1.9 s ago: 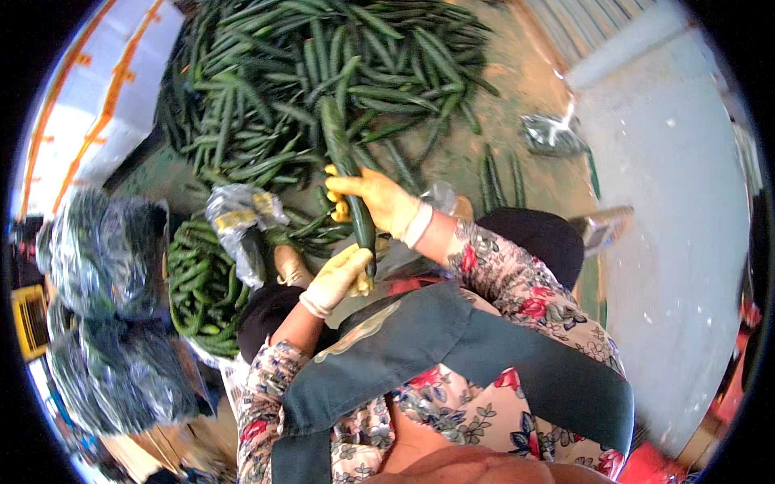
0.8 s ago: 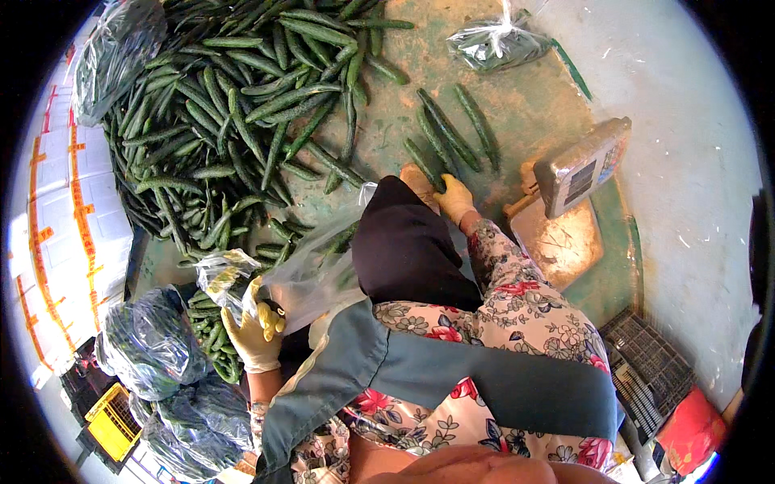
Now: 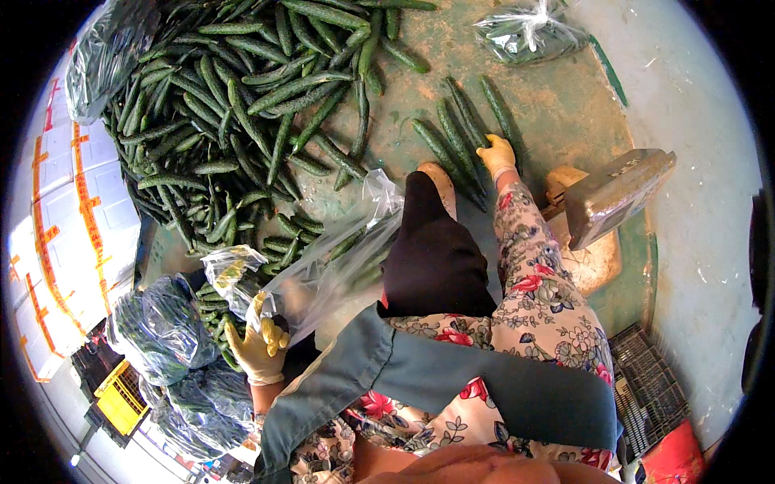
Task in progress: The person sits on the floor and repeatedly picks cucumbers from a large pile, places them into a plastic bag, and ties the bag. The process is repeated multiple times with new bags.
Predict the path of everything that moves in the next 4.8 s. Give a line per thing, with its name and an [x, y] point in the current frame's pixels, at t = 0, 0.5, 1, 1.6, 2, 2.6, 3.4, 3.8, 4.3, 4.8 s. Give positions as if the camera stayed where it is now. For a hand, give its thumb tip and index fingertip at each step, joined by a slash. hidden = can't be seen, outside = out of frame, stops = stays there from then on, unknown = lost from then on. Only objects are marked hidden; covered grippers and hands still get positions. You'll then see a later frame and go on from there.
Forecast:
clear plastic bag of cucumbers: [339, 257] [328, 289] [310, 321] [284, 297] [279, 259] [269, 294] [260, 284] [252, 294] [249, 297] [258, 320]
long green cucumber: [467, 116] [443, 79] [294, 284] hidden hidden hidden hidden hidden hidden hidden
pair of green cucumbers: [318, 120] [318, 120] [318, 120] [318, 120] [318, 120] [318, 120] [318, 120] [338, 140] [301, 133] [295, 185]
left hand: [223, 322]/[262, 293] [226, 341]/[265, 301] [220, 350]/[252, 306] [219, 338]/[265, 298] [221, 328]/[271, 291] [227, 343]/[273, 302] [225, 349]/[276, 302] [220, 346]/[268, 300] [220, 347]/[261, 306] [228, 355]/[265, 317]
right hand: [479, 150]/[490, 135] [440, 133]/[427, 98] [339, 294]/[322, 284] [408, 94]/[406, 94] [431, 130]/[441, 114] [419, 121]/[421, 126] [327, 108]/[341, 112] [338, 120]/[338, 123] [290, 138]/[306, 135] [298, 198]/[291, 190]

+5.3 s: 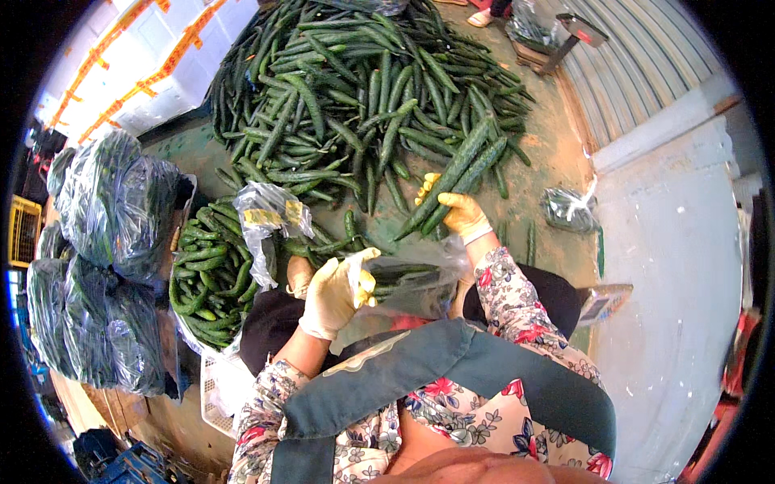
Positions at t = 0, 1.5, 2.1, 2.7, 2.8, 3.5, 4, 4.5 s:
clear plastic bag of cucumbers: [412, 281] [402, 245] [408, 259] [393, 280] [401, 281] [417, 291] [517, 354] [625, 412]
pair of green cucumbers: hidden [429, 210] [452, 180] [423, 210] [425, 204] hidden hidden hidden
left hand: [331, 254]/[376, 252] [360, 279]/[389, 292] [341, 250]/[388, 249] [317, 245]/[354, 236] [320, 242]/[358, 232] [320, 285]/[376, 292] [185, 292]/[335, 209] unknown
right hand: [446, 197]/[430, 175] [432, 231]/[445, 225] [450, 204]/[431, 192] [416, 254]/[402, 235] [411, 252]/[395, 231] [477, 249]/[479, 250] [649, 297]/[642, 279] unknown

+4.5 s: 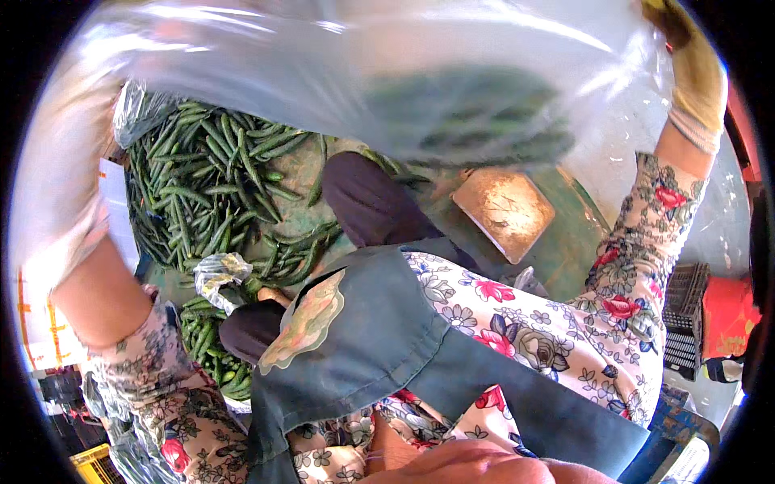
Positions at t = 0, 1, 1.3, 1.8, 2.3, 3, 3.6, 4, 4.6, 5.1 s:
clear plastic bag of cucumbers: [454, 103] [538, 209] [534, 210] [534, 206] [538, 205] [537, 154] [300, 142] [270, 160] [344, 206] [357, 183]

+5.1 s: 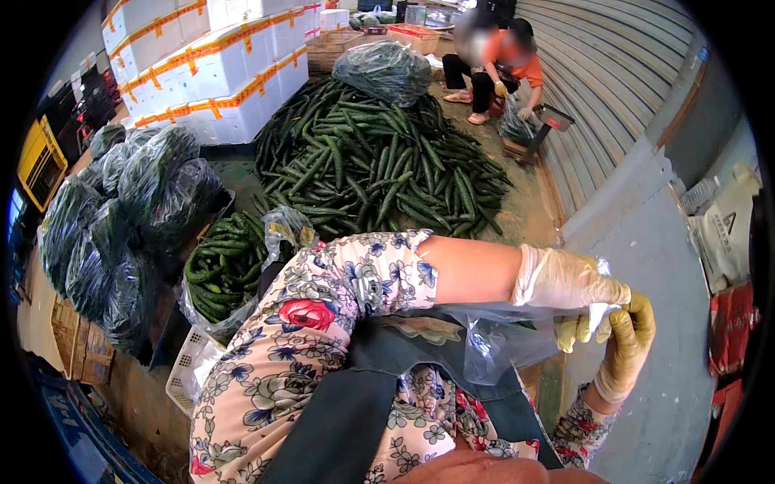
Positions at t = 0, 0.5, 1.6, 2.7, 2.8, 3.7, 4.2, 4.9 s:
clear plastic bag of cucumbers: [503, 339] [517, 337] [483, 308] [498, 287] [495, 285] [492, 304] [527, 344] [472, 481]
left hand: [628, 295]/[603, 331] [565, 314]/[573, 317] [440, 321]/[427, 322] [527, 303]/[534, 311] [525, 314]/[530, 319] [486, 324]/[480, 327] [526, 290]/[523, 304] [472, 286]/[465, 297]
right hand: [621, 313]/[618, 310] [544, 360]/[561, 336] [563, 319]/[563, 315] [519, 332]/[533, 301] [538, 316]/[542, 283] [511, 322]/[518, 296] [531, 347]/[532, 340] outside

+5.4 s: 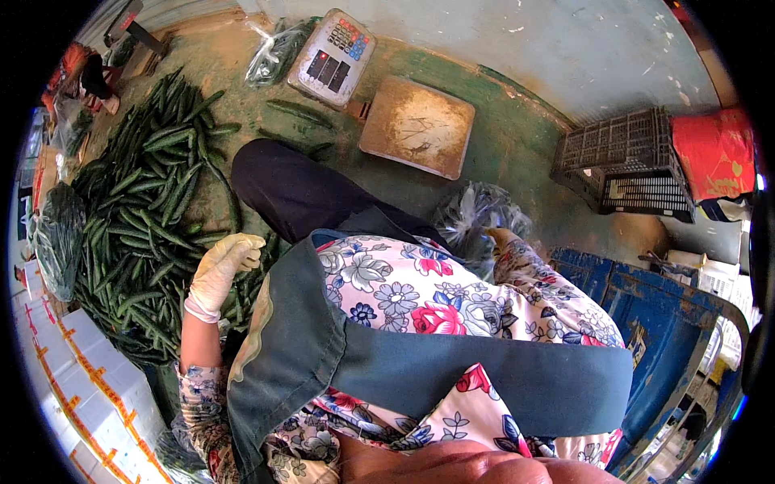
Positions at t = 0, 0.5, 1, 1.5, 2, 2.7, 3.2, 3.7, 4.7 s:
empty clear plastic bag: hidden hidden hidden hidden [375, 407] [381, 413] [214, 481] [168, 226] [228, 271]
left hand: [246, 244]/[259, 244] [202, 313]/[212, 299] [291, 420]/[293, 413] [357, 407]/[368, 419] [371, 390]/[377, 387] [385, 420]/[391, 417] [209, 443]/[208, 435] [163, 375]/[154, 374] [206, 293]/[184, 319]
right hand: [488, 236]/[489, 238] [457, 141]/[457, 140] [196, 151]/[194, 150] [240, 270]/[244, 269] [232, 218]/[244, 215] [232, 249]/[241, 250] [165, 335]/[142, 340] [144, 204]/[130, 208] [210, 249]/[227, 229]

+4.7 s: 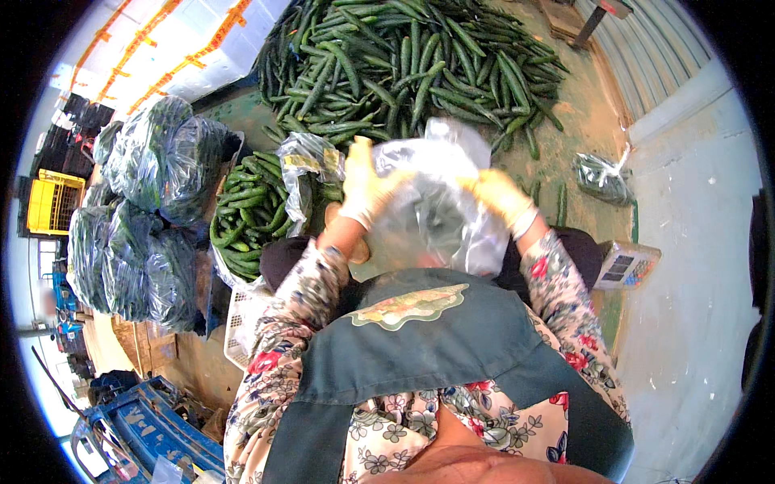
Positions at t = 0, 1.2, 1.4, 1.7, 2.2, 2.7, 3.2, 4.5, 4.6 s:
empty clear plastic bag: [436, 200] [419, 229] [437, 219] [433, 205] [451, 203] [433, 198] [431, 177] [424, 147] [423, 151]
long green cucumber: [511, 205] [511, 205] [511, 205] [511, 205] [511, 205] [511, 205] [511, 205] [504, 220] [504, 216]
long green cucumber: [562, 206] [562, 206] [562, 206] [562, 206] [562, 206] [562, 206] [562, 206] [536, 203] [537, 199]
left hand: [407, 176]/[364, 142] [357, 218]/[351, 205] [404, 241]/[407, 234] [407, 204]/[418, 205] [411, 197]/[432, 195] [385, 178]/[404, 187] [359, 125]/[372, 128] [361, 107]/[364, 105] [362, 109]/[365, 107]
right hand: [459, 180]/[473, 189] [444, 208]/[440, 208] [440, 196]/[437, 189] [449, 197]/[433, 140] [431, 187]/[416, 163] [520, 196]/[523, 190] [531, 241]/[544, 240] [517, 244]/[530, 236] [510, 243]/[533, 228]

